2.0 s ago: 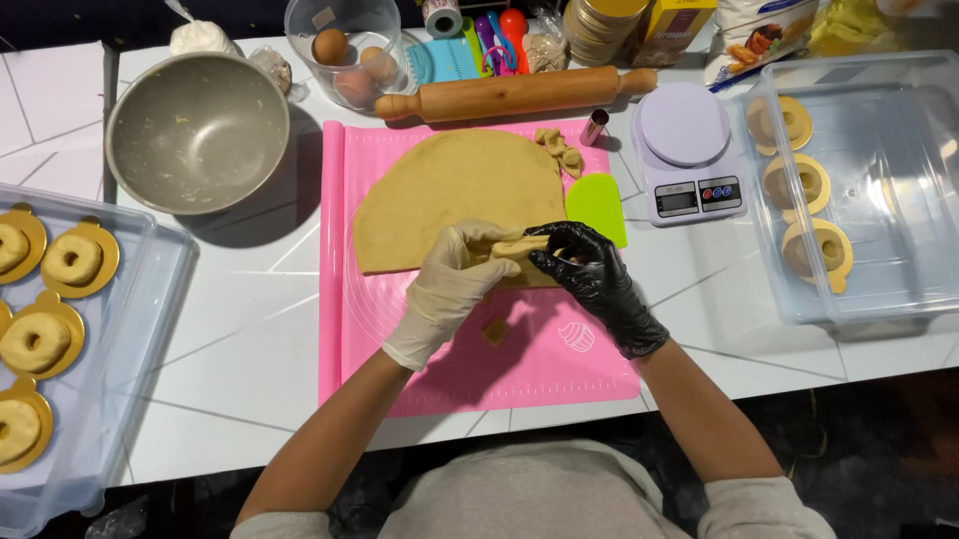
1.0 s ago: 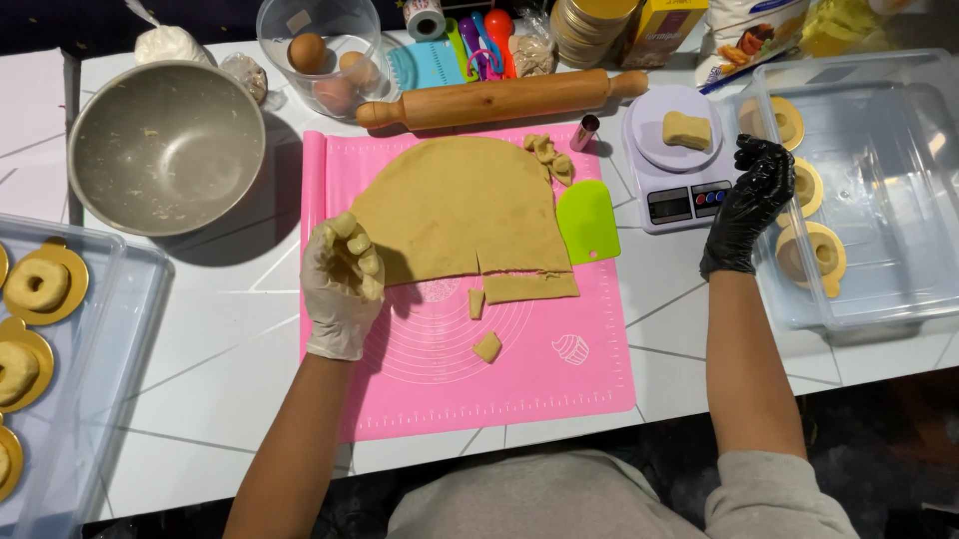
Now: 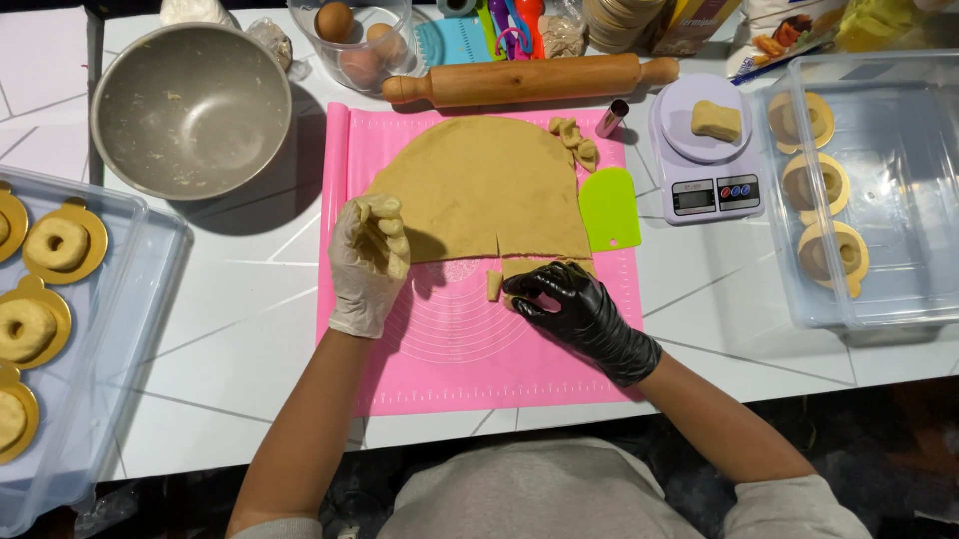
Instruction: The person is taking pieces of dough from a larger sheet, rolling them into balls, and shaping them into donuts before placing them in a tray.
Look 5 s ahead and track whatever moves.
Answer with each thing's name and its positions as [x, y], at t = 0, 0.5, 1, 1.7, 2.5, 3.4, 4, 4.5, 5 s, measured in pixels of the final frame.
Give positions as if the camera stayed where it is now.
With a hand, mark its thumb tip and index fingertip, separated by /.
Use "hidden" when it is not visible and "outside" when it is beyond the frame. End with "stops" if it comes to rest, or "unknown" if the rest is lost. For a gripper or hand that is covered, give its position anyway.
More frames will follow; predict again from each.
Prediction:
large folded dough portion: [716, 121] [716, 121] [716, 121] [716, 121] [716, 121] [716, 121] [710, 122] [715, 117] [739, 112]
small squarish dough piece: [511, 299] [615, 168] stops
thin short dough strip: [493, 284] [493, 284] [498, 311] [725, 114] [723, 115] [723, 115] hidden hidden hidden
left hand: [360, 203]/[375, 209] [359, 205]/[380, 206] [367, 203]/[386, 205] [359, 201]/[401, 204] [421, 222]/[425, 229] [424, 221]/[432, 230] [425, 227]/[443, 230] [428, 223]/[456, 230] [425, 227]/[444, 231]
right hand: [507, 293]/[503, 284] [498, 285]/[484, 257] [491, 302]/[486, 295] [742, 108]/[739, 95] [473, 326]/[458, 298] [612, 136]/[613, 134] [732, 127]/[726, 105] [719, 122]/[724, 99] [752, 104]/[763, 126]

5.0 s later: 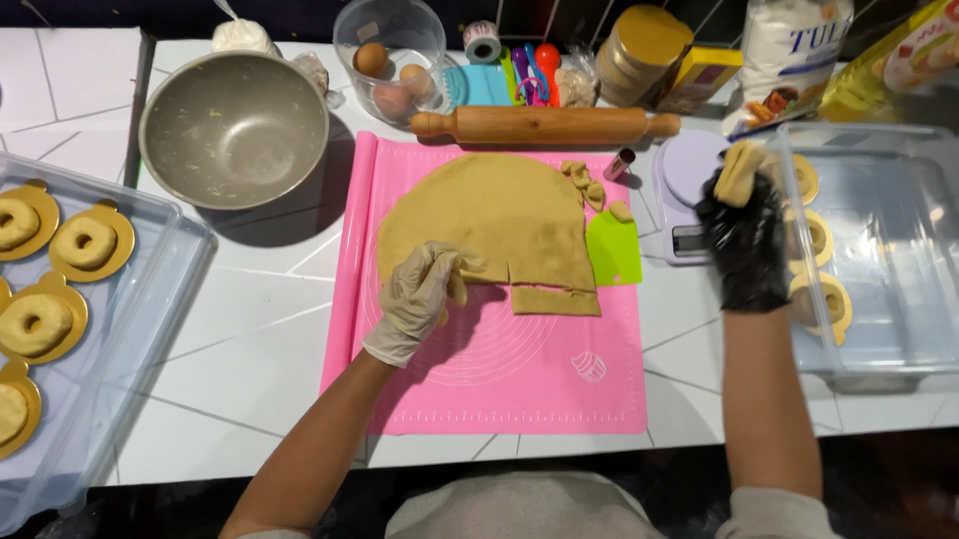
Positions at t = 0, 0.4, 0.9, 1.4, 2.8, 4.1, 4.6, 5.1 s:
large folded dough portion: [737, 174] [608, 223] [607, 251] [612, 255] [578, 231] [564, 244] stops
left hand: [450, 254]/[466, 260] [482, 224]/[504, 235] [477, 220]/[497, 222] [479, 230]/[495, 232] [465, 227]/[484, 227] [463, 230]/[488, 230] [459, 236]/[470, 231] [475, 235]/[488, 239]
right hand: [749, 167]/[758, 187] [637, 188]/[598, 206] [609, 212]/[595, 228] [613, 212]/[594, 229] [591, 226]/[574, 211] [574, 240]/[571, 227] [567, 238]/[562, 207] [562, 245]/[547, 219]

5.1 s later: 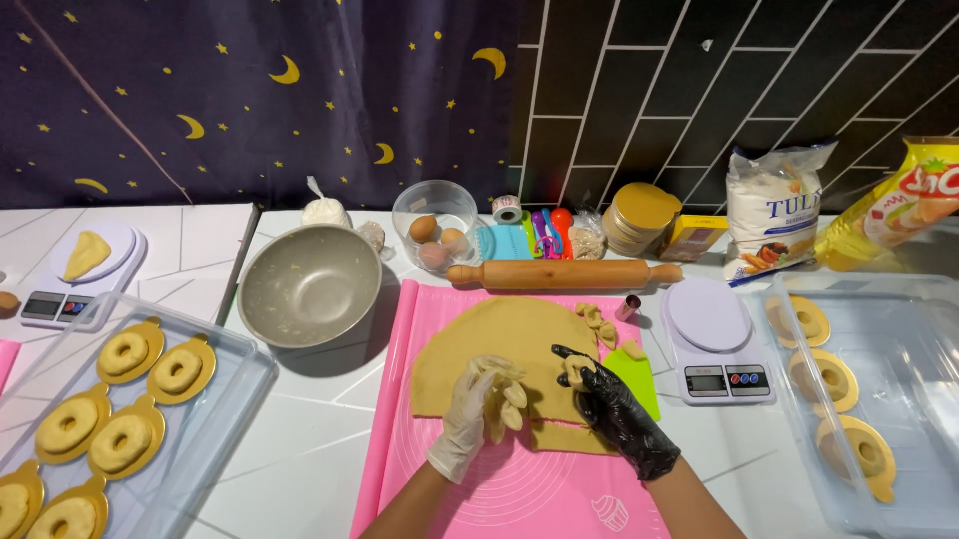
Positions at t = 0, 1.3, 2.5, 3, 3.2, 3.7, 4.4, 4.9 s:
large folded dough portion: [578, 370] [611, 376] [613, 377] [608, 390] [580, 372] [595, 367] [615, 390] [585, 373]
left hand: [494, 366]/[505, 368] [491, 361]/[504, 361] [492, 358]/[502, 351] [491, 357]/[500, 350] [491, 356]/[499, 348] [491, 358]/[502, 352] [490, 359]/[502, 353] [490, 362]/[493, 366]
right hand: [572, 375]/[560, 349] [610, 349]/[598, 374] [614, 351]/[583, 364] [598, 361]/[574, 347] [592, 364]/[574, 341] [604, 357]/[582, 359] [600, 375]/[613, 406] [572, 366]/[573, 372]

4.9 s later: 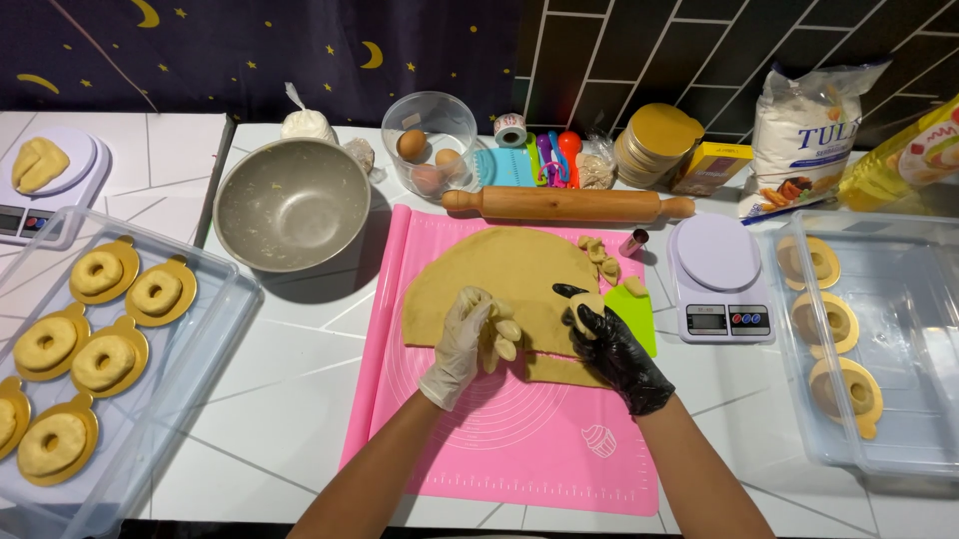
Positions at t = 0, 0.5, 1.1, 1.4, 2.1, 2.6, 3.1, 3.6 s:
left hand: [486, 297]/[489, 302] [488, 294]/[512, 308] [468, 292]/[512, 299] stops
right hand: [573, 303]/[573, 310] [583, 296]/[559, 293] [576, 312]/[554, 294] [595, 297]/[576, 308] [586, 302]/[576, 295] [576, 315]/[568, 297] [580, 309]/[567, 291] [581, 305]/[572, 315]

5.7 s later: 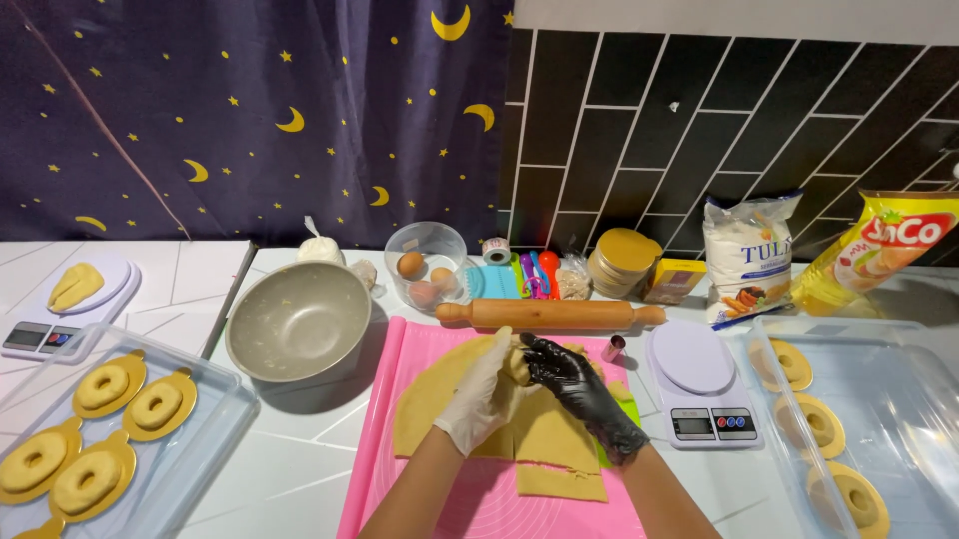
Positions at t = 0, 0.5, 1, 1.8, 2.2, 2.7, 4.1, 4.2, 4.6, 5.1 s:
large folded dough portion: [517, 362] [476, 368] [474, 356] [478, 348] [483, 360] [488, 341] [611, 346] [612, 346] [619, 348] [626, 349]
left hand: [505, 327]/[519, 346] [461, 317]/[471, 351] [471, 319]/[474, 339] [465, 315]/[477, 316] [469, 314]/[494, 335] [478, 311]/[479, 353] [477, 314]/[520, 338] [479, 316]/[523, 333] [475, 312]/[520, 331] [486, 310]/[529, 318]
right hand: [524, 371]/[527, 337] [594, 367]/[573, 344] [638, 368]/[594, 368] [597, 399]/[574, 366] [608, 407]/[583, 372] [578, 372]/[565, 345] [614, 316]/[603, 312] [616, 310]/[615, 330] [626, 311]/[591, 313] [626, 311]/[617, 335]

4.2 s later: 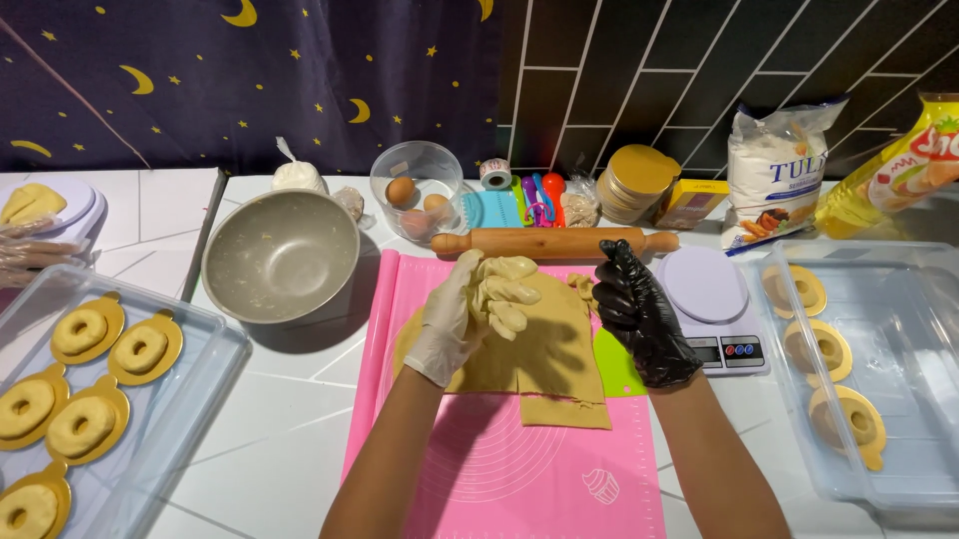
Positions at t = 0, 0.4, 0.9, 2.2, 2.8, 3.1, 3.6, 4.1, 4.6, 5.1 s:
large folded dough portion: [616, 281] [624, 283] [632, 284] [587, 270] [573, 281] [538, 277] [485, 272] [474, 286] [479, 272] [457, 294]
left hand: [470, 251]/[520, 268] [466, 247]/[516, 267] [477, 246]/[526, 252] [463, 242]/[512, 243] [480, 247]/[521, 245] [518, 259]/[543, 261] [476, 243]/[491, 264] [459, 233]/[485, 264] [455, 241]/[486, 237] [435, 248]/[444, 284]
right hand: [622, 242]/[621, 265] [633, 242]/[594, 245] [634, 243]/[622, 269] [586, 265]/[579, 283] [585, 266]/[569, 291] [541, 305]/[546, 257] [577, 293]/[571, 265] [586, 286]/[573, 267] [584, 286]/[569, 269] [580, 287]/[564, 274]

